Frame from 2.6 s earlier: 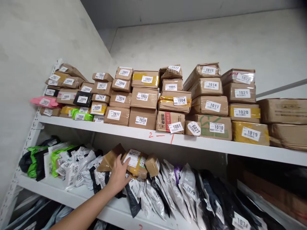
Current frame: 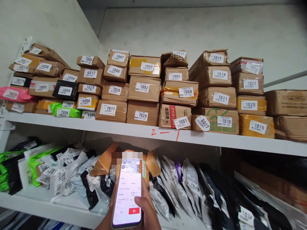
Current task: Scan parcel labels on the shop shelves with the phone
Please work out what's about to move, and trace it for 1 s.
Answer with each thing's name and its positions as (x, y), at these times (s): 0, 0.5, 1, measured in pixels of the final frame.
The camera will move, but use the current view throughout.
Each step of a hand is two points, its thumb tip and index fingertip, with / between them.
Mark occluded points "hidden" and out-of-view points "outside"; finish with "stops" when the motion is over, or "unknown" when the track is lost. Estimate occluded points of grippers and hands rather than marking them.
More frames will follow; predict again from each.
smartphone: (128, 190) (137, 203) (143, 202)
right hand: (135, 195)/(136, 173) outside/(143, 180) outside/(145, 180)

